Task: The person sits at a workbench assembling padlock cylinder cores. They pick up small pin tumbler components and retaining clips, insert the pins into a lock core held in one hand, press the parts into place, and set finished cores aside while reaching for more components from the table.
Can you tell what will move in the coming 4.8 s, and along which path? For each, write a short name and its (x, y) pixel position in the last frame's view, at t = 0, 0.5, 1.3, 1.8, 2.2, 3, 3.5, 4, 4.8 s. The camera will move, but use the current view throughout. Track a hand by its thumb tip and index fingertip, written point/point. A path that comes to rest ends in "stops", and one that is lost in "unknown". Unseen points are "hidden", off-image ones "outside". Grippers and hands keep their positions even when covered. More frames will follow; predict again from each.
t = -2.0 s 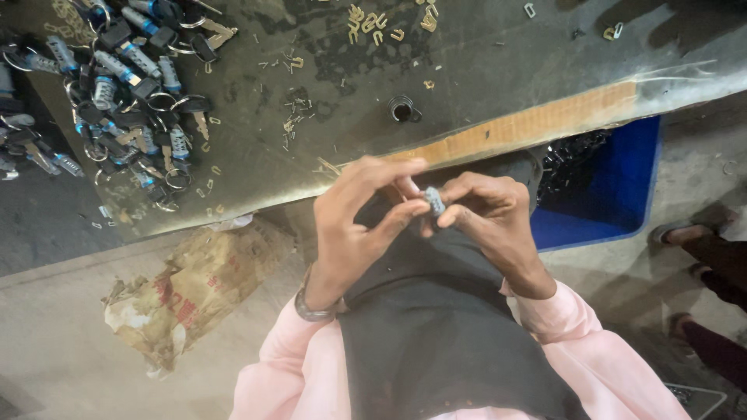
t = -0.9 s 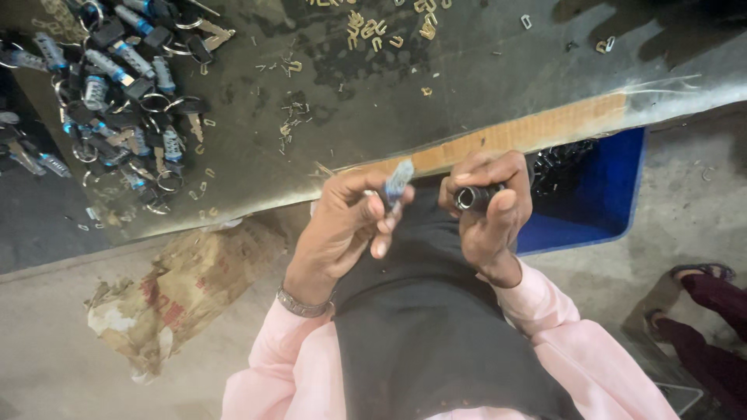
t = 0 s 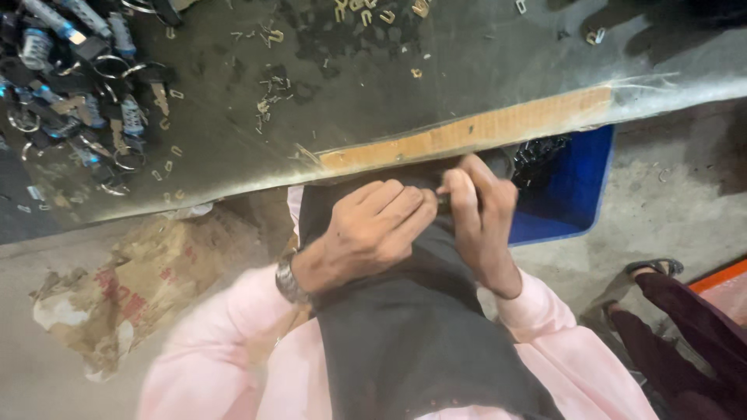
lock core with keys: (437, 194) (464, 203) hidden hidden hidden hidden hidden hidden hidden
black cylindrical lock housing: (445, 201) (470, 204) hidden hidden hidden hidden hidden hidden hidden
lock core with keys: hidden hidden hidden (175, 42) (169, 40) (460, 179) (439, 170) (448, 178) (454, 184)
small brass retaining clip: hidden hidden hidden hidden hidden hidden (362, 83) (399, 182) (418, 168)
left hand: (418, 209)/(430, 199) (446, 209)/(451, 195) unknown
right hand: (463, 172)/(455, 191) (484, 172)/(472, 197) (631, 163)/(611, 157) (425, 199)/(420, 187) (375, 208)/(362, 180) (474, 181)/(432, 184) (433, 182)/(431, 164) (439, 191)/(440, 173) (461, 189)/(462, 168)

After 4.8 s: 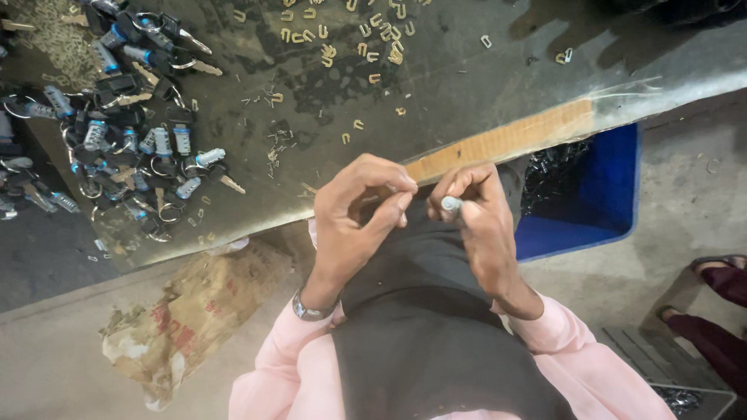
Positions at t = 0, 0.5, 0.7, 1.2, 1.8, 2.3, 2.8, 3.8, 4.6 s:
lock core with keys: (451, 205) (434, 194) (432, 192) (440, 220) (395, 201) (384, 184) (421, 196) (466, 207) hidden
black cylindrical lock housing: hidden hidden hidden hidden hidden (556, 110) (497, 220) (486, 218) hidden
lock core with keys: (210, 156) (210, 156) (210, 156) (210, 156) (210, 156) (210, 156) (210, 156) (210, 156) (241, 157)
left hand: (407, 197)/(405, 179) (407, 193)/(405, 184) (416, 195)/(411, 188) (435, 224)/(435, 198) (408, 209)/(398, 191) (385, 192)/(392, 180) (408, 215)/(428, 195) (446, 239)/(452, 218) (261, 164)/(242, 161)
right hand: (458, 209)/(456, 189) (438, 205)/(445, 191) (436, 207)/(443, 195) (439, 233)/(451, 218) (598, 6)/outside (538, 114)/(589, 99) (519, 237)/(522, 198) (494, 207)/(490, 213) (422, 212)/(438, 183)

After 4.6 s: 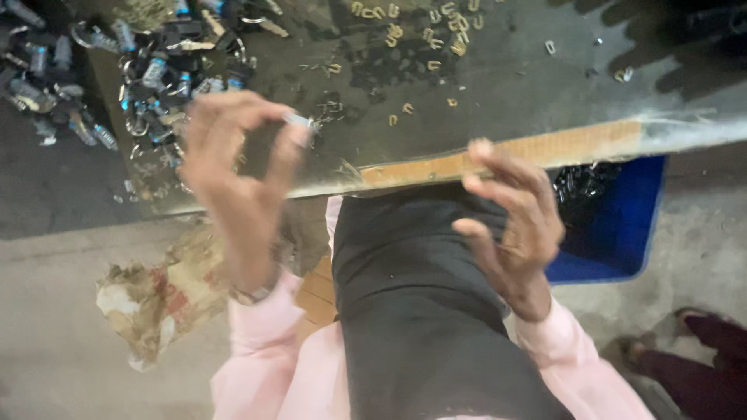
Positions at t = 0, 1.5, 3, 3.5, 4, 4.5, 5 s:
lock core with keys: (298, 120) (499, 202) (462, 208) (451, 177) (459, 199) (495, 212) (507, 233)
black cylindrical lock housing: hidden hidden hidden (656, 107) (545, 216) (520, 220) (516, 238)
left hand: (312, 132)/(296, 125) (463, 201)/(477, 182) (468, 220)/(464, 193) (439, 190)/(464, 164) (455, 204)/(463, 209) (473, 212)/(465, 205) (497, 244)/(503, 227)
right hand: (458, 206)/(480, 180) (484, 222)/(508, 200) (710, 82)/(739, 82) (645, 128)/(682, 111) (579, 212)/(558, 195) (547, 192)/(527, 207) (533, 212)/(522, 228)

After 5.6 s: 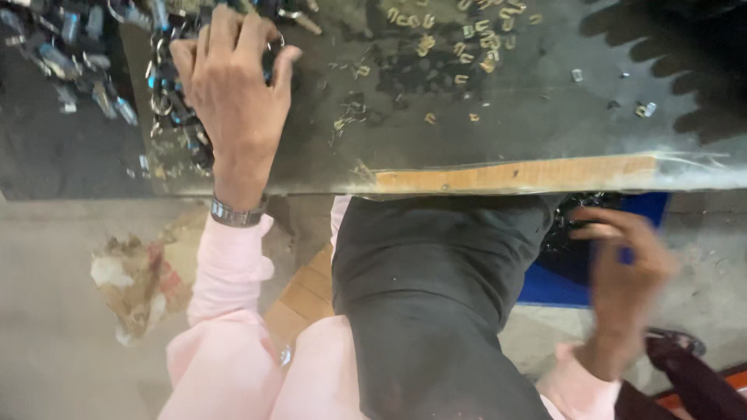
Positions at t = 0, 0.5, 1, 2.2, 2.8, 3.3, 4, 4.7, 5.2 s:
lock core with keys: (424, 150) (544, 198) (545, 219) (511, 201) (511, 198) (488, 207) (442, 166) (438, 156) (482, 203)
black cylindrical lock housing: hidden hidden hidden hidden hidden hidden outside (691, 204) (562, 210)
small brass retaining clip: (430, 118) (430, 118) hidden (493, 205) hidden hidden hidden hidden hidden
left hand: (286, 48)/(271, 36) (458, 211)/(446, 149) (447, 207)/(447, 199) (480, 199)/(488, 188) (499, 197)/(503, 188) (496, 215)/(507, 195) (459, 180)/(463, 162) (438, 168)/(462, 149) (467, 199)/(470, 203)
right hand: (601, 223)/(583, 216) (527, 197)/(496, 202) (544, 222)/(512, 221) (524, 216)/(511, 209) (517, 213)/(510, 204) (486, 226)/(502, 215) outside (724, 232)/(689, 193) (605, 208)/(580, 192)

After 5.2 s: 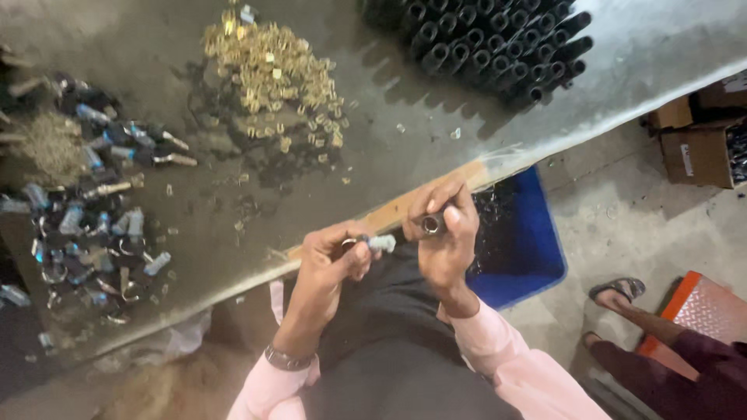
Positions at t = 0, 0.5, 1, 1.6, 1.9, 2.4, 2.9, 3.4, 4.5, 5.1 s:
lock core with keys: (379, 243) (402, 231) (426, 258) hidden hidden hidden hidden hidden hidden hidden
black cylindrical lock housing: (432, 223) (425, 226) (443, 252) hidden hidden hidden hidden hidden hidden hidden
lock core with keys: (124, 153) (124, 153) (134, 157) (147, 163) (361, 231) (439, 232) (421, 227) (373, 237) (407, 234) (390, 225)
left hand: (364, 245)/(370, 246) (384, 243)/(379, 237) (378, 274)/(373, 241) (164, 166)/(159, 154) (330, 242)/(326, 211) (359, 259)/(353, 229) (330, 248)/(327, 243) (310, 256)/(312, 246) (366, 242)/(364, 233) (377, 232)/(372, 225)
right hand: (455, 209)/(438, 205) (433, 202)/(428, 212) (452, 232)/(450, 237) (421, 227)/(414, 216) (383, 211)/(348, 230) (435, 236)/(421, 234) (417, 242)/(400, 241) (375, 247)/(367, 234) (400, 247)/(413, 234) (403, 238)/(398, 225)

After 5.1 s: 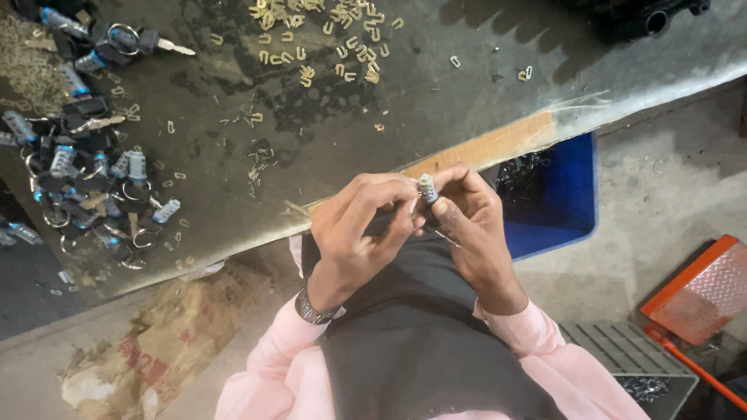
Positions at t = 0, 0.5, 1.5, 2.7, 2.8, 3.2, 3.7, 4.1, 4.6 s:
lock core with keys: (427, 189) (428, 198) (414, 204) hidden hidden (545, 206) hidden hidden hidden
black cylindrical lock housing: hidden hidden (607, 115) (455, 214) (482, 213) (574, 208) hidden hidden hidden
lock core with keys: (91, 61) (91, 61) (91, 61) hidden hidden hidden hidden hidden (472, 218)
left hand: (410, 195)/(405, 189) (411, 199)/(409, 177) (401, 205)/(420, 182) (427, 239)/(441, 222) (437, 231)/(450, 220) (274, 179)/(257, 158) unknown
right hand: (438, 201)/(433, 182) (430, 209)/(436, 198) (615, 123)/(635, 104) (465, 184)/(469, 203) (461, 189)/(465, 208) (580, 181)/(572, 188) (428, 215)/(424, 199) (371, 190)/(368, 183) (475, 220)/(466, 202)

